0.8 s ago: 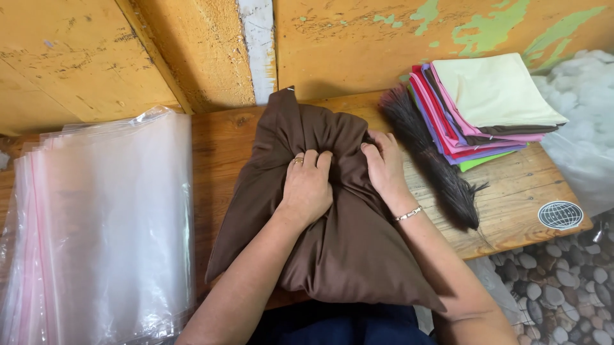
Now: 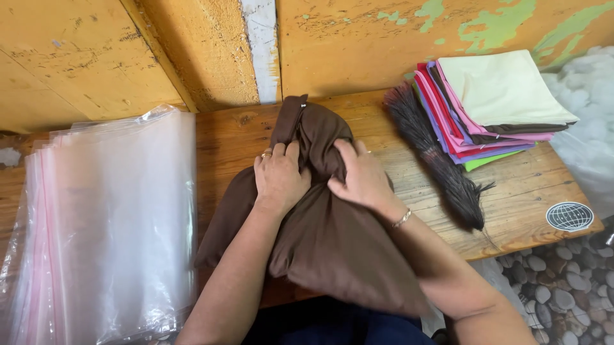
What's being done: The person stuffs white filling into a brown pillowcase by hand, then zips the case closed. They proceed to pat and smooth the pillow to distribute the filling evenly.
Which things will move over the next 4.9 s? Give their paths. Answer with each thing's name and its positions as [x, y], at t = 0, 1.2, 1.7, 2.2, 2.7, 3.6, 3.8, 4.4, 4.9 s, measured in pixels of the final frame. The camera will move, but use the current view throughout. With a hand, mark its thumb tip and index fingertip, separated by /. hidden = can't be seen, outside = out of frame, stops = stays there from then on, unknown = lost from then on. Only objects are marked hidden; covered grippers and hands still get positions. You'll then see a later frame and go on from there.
brown stuffed pillow: [315, 211] [326, 207] [334, 198] [335, 203] [320, 198] [322, 178] [329, 179] [333, 176] [338, 172]
left hand: [304, 171]/[296, 150] [344, 183]/[330, 157] [340, 196]/[334, 162] [327, 192]/[323, 163] [299, 214]/[308, 181] [293, 202]/[292, 190] [297, 201]/[271, 184] [308, 202]/[301, 192] [297, 231]/[274, 228]
right hand: [331, 182]/[335, 140] [356, 216]/[360, 186] [365, 187]/[381, 154] [369, 198]/[390, 185] [386, 181]/[398, 179] [361, 185]/[377, 169] [369, 195]/[389, 152] [346, 222]/[350, 169] [367, 226]/[371, 201]

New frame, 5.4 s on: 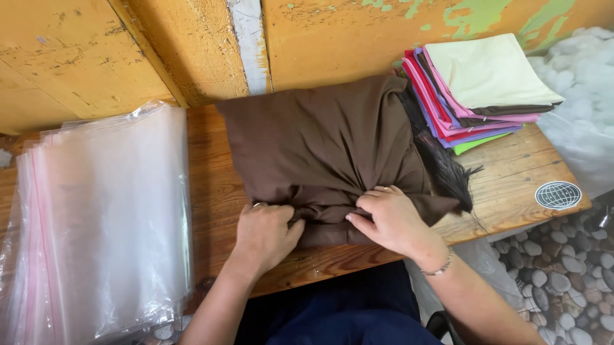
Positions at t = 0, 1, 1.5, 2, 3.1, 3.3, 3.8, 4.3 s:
brown stuffed pillow: [326, 163] [314, 172] [308, 172] [320, 170] [325, 193] [325, 201] [314, 209] [319, 215]
left hand: [302, 223]/[284, 230] [295, 212]/[295, 181] [319, 190]/[305, 184] [305, 158]/[286, 142] [324, 182]/[312, 196] [330, 189]/[317, 201] [299, 139]/[272, 109] [314, 157]/[308, 154]
right hand: [352, 217]/[361, 212] [380, 191]/[383, 136] [368, 188]/[360, 137] [374, 181]/[379, 126] [330, 150]/[349, 100] [321, 158]/[333, 121] [327, 169]/[328, 129] [320, 169]/[328, 143]

